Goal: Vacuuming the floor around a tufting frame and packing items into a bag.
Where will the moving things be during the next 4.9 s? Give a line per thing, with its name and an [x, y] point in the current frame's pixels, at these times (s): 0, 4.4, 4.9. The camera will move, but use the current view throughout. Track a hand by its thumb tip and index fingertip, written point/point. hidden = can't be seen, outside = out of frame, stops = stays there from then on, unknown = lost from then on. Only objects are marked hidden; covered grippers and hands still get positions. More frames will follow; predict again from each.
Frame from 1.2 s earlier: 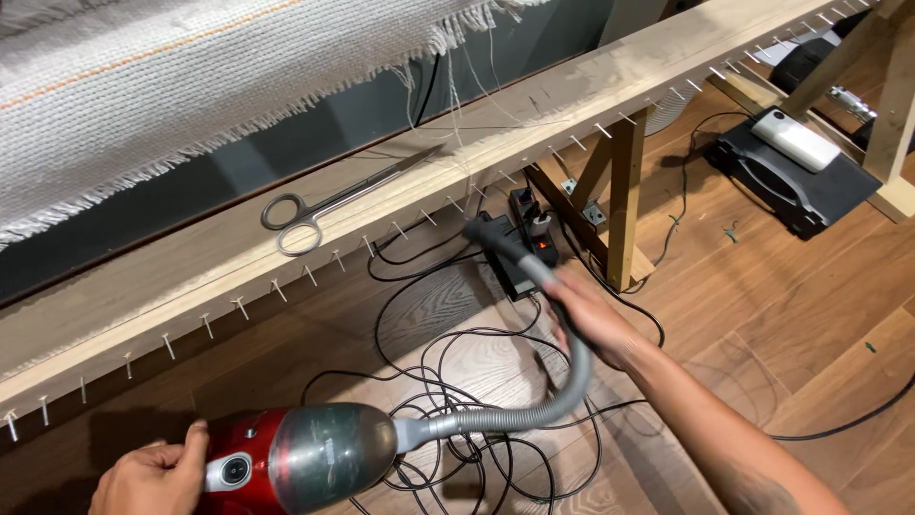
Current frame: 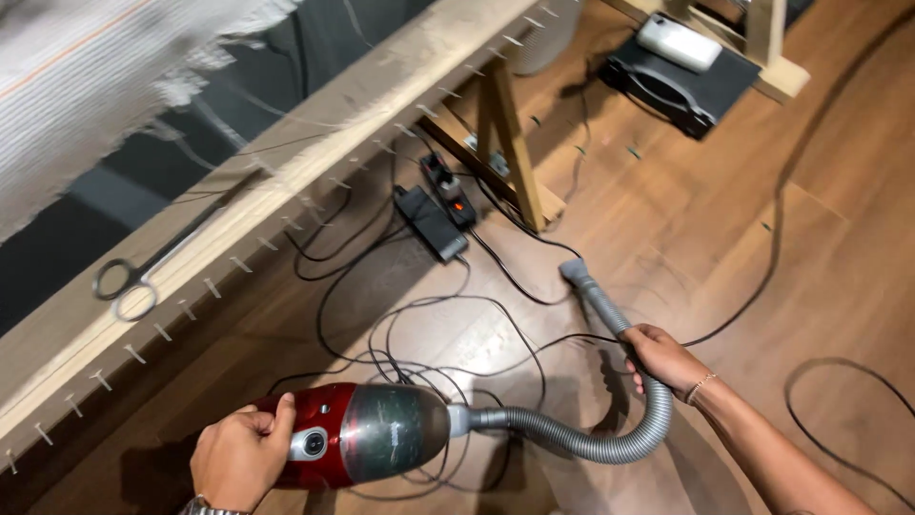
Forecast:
grey flexible vacuum hose: [643, 441] outside outside
right hand: [625, 329]/[620, 342] outside outside

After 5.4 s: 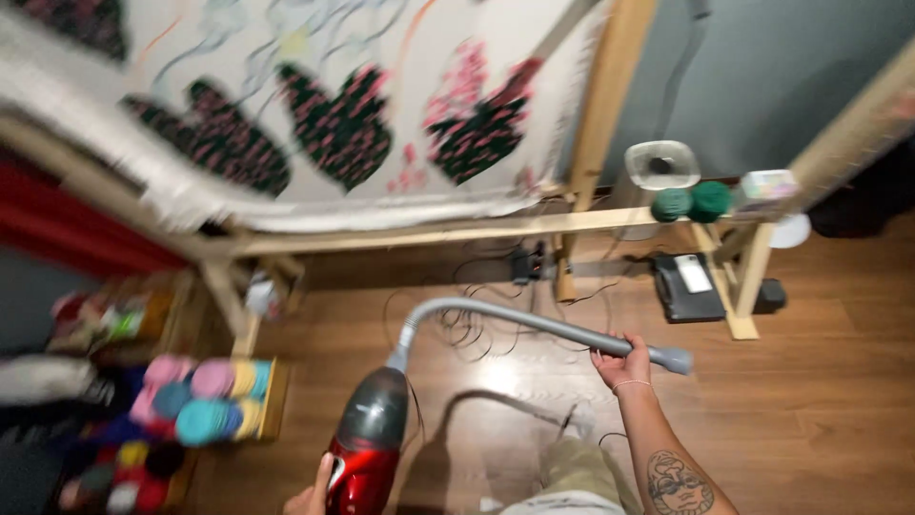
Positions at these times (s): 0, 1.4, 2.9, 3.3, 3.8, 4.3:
red handheld vacuum cleaner: [366, 441] [262, 434] [220, 398] [227, 386] [213, 403] [200, 404]
grey flexible vacuum hose: [522, 319] [367, 289] [370, 359] [317, 336] [257, 303] [233, 283]
left hand: [329, 486]/[328, 485] [267, 436]/[270, 461] [199, 432]/[207, 430] [204, 401]/[216, 419] [192, 430]/[193, 441] [168, 427]/[170, 441]
right hand: [626, 332]/[621, 333] [449, 304]/[457, 312] [378, 329]/[377, 336] [314, 312]/[320, 315] [253, 284]/[251, 293] [229, 278]/[230, 284]

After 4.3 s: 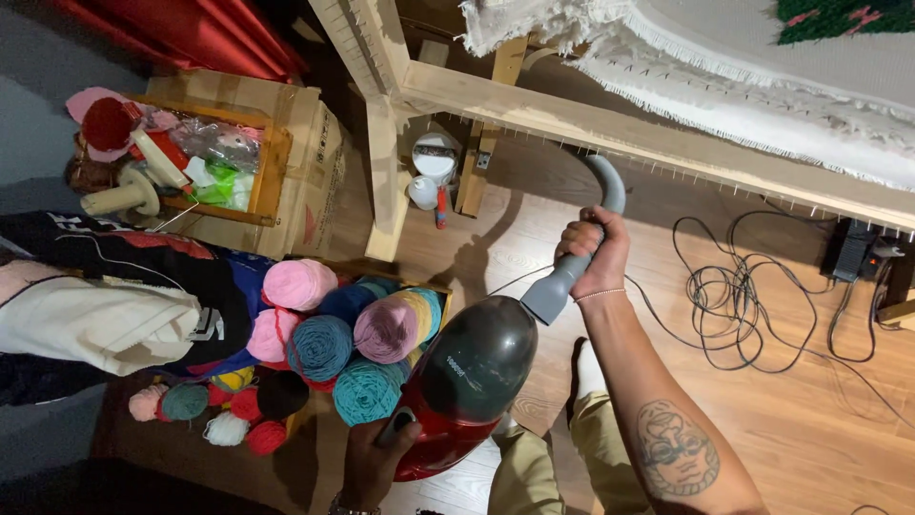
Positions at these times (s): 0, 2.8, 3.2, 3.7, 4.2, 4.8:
red handheld vacuum cleaner: [460, 393] hidden [493, 309] [485, 301] [499, 240] [487, 225]
grey flexible vacuum hose: [603, 222] [644, 262] [630, 244] [611, 237] [596, 106] hidden
right hand: [597, 208]/[596, 221] [624, 194]/[629, 209] [599, 193]/[611, 202] [588, 187]/[602, 179] [604, 226]/[624, 212] [599, 279]/[611, 273]

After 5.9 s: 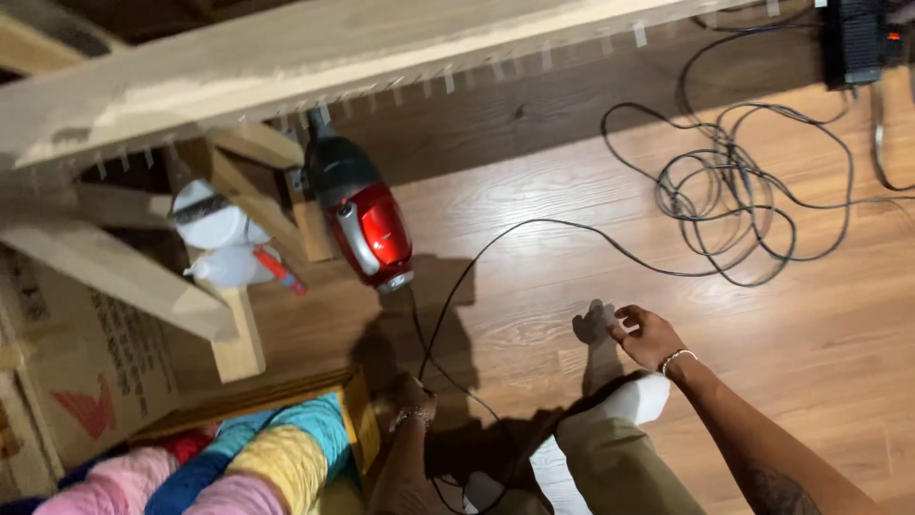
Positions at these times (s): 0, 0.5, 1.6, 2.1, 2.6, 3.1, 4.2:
red handheld vacuum cleaner: [360, 212] [360, 212] [357, 247] [412, 263] [473, 375] [448, 368] [438, 383]
grey flexible vacuum hose: [317, 120] [317, 120] [375, 4] outside [674, 205] [768, 416] [683, 409]
black power cord: [715, 193] [750, 220] [690, 229] [680, 196] [667, 185] stops
left hand: [426, 390]/[418, 385] [501, 334]/[487, 309] [368, 253]/[346, 263] [420, 297]/[402, 299] [422, 385]/[426, 400] [398, 369]/[393, 373] [401, 412]/[378, 374]
right hand: [609, 325]/[619, 312] [649, 286]/[663, 268] [675, 305]/[705, 290] [720, 278]/[712, 269] [906, 257]/[789, 254] outside [852, 397]/[822, 401]

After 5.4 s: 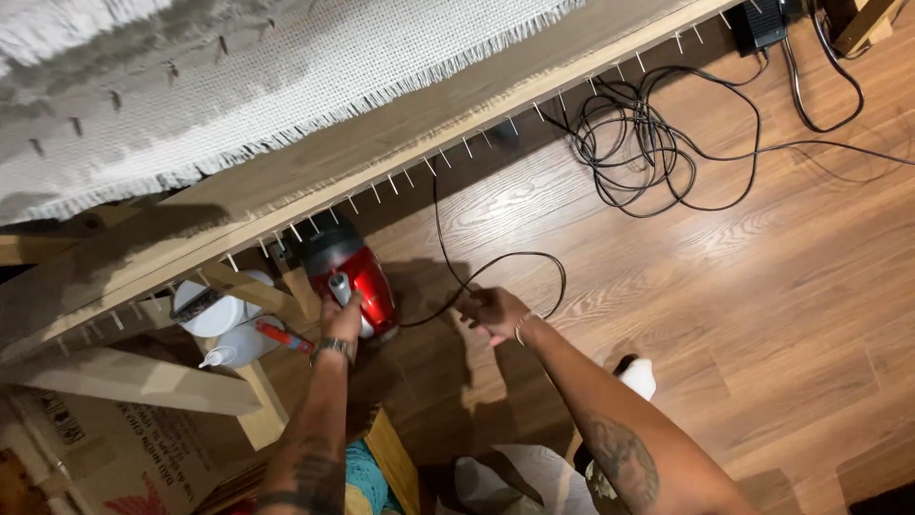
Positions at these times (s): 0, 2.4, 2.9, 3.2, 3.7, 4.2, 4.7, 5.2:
left hand: [357, 292]/[339, 296] outside unknown
right hand: [465, 301]/[468, 303] outside outside outside unknown

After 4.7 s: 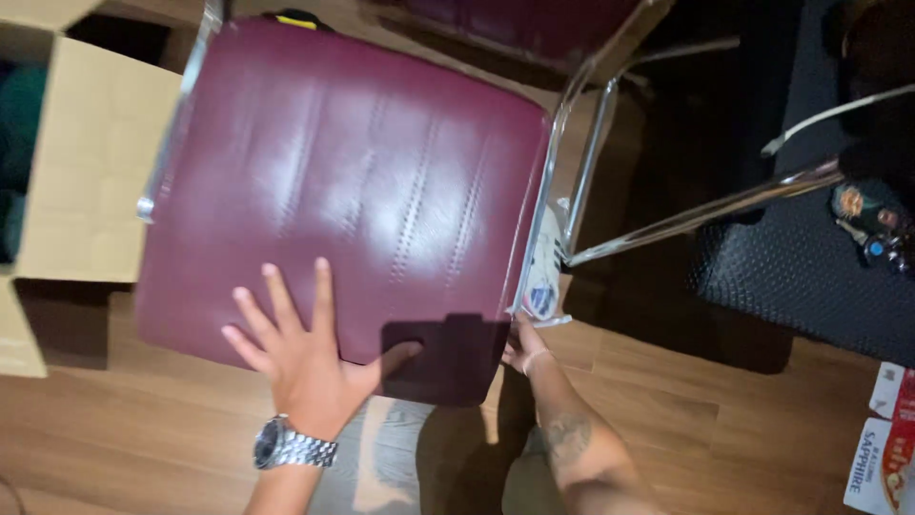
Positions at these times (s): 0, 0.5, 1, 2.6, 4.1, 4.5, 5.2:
maroon leather chair: [350, 193] [431, 226] [352, 183] hidden hidden hidden hidden
white sneakers in a clear plastic bag: [543, 272] [533, 318] [572, 421] outside outside hidden hidden
white charging cable: [836, 113] [836, 113] [836, 113] [836, 113] hidden hidden outside
left hand: [412, 348]/[314, 260] [439, 356]/[352, 268] [397, 335]/[288, 251] outside outside unknown
right hand: [513, 310]/[502, 324] [543, 363]/[534, 370] [612, 440]/[609, 443] outside outside unknown

